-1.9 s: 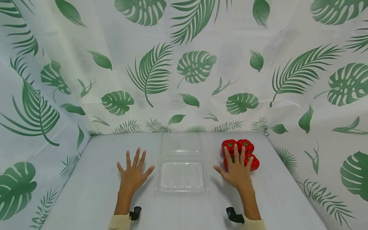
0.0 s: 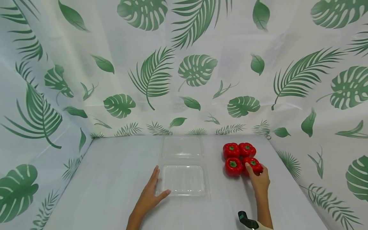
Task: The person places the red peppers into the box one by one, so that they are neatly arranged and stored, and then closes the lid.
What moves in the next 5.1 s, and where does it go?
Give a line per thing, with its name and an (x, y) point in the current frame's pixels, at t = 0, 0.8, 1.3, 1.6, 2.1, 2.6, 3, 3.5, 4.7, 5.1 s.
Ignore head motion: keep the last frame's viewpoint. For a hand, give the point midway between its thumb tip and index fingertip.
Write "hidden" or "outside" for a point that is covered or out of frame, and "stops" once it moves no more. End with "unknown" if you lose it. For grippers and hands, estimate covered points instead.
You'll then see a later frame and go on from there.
red bell pepper: (252, 166) (253, 167) (254, 167) (258, 169) (265, 164) (254, 153) (229, 149) (205, 154) (179, 165) (173, 167)
right hand: (261, 164) (261, 161) (261, 163) (267, 165) (271, 162) (259, 151) (235, 147) (211, 153) (184, 164) (178, 166)

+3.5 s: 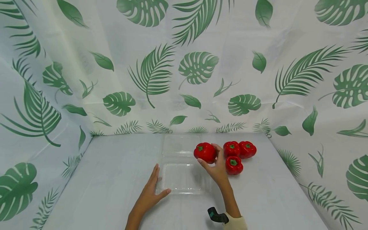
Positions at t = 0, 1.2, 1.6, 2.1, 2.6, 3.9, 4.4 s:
red bell pepper: (205, 153) (179, 164) (174, 166) stops
right hand: (211, 152) (184, 162) (179, 164) (177, 163) (178, 164) stops

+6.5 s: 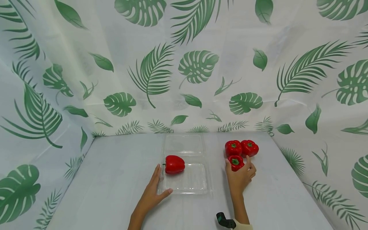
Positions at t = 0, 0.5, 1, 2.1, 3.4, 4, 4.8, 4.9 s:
red bell pepper: (236, 164) (236, 164) (236, 164) (234, 164) (225, 160) (215, 158) (200, 161) (198, 162)
right hand: (243, 158) (241, 162) (241, 162) (240, 163) (233, 157) (222, 156) (205, 161) (204, 161)

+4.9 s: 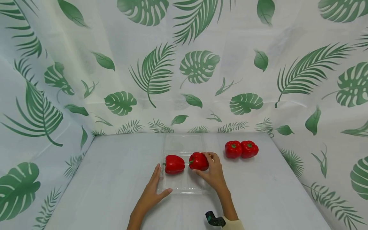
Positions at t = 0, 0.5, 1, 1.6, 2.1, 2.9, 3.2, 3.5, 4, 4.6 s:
right hand: (205, 161) (201, 162) (201, 164) (200, 164) (200, 163) (201, 164) (201, 164) (201, 164) (201, 163) (215, 156)

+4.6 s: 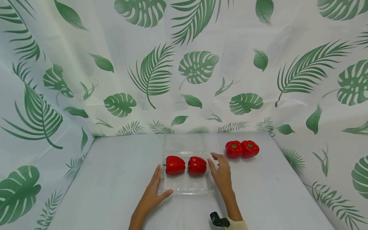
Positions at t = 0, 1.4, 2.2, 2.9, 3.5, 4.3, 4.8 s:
red bell pepper: (250, 149) (250, 149) (252, 150) (255, 154) (254, 156) (256, 161) (254, 162)
right hand: (216, 157) (256, 152) (257, 151) (263, 153) (260, 155) (261, 158) (259, 160)

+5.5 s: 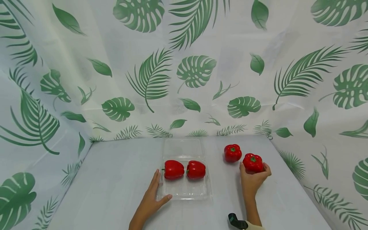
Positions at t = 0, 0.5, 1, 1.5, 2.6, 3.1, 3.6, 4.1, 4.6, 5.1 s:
red bell pepper: (253, 163) (238, 158) (219, 159) (195, 167) (177, 179) (176, 184) stops
right hand: (258, 161) (242, 156) (224, 159) (200, 167) (181, 178) (179, 182) stops

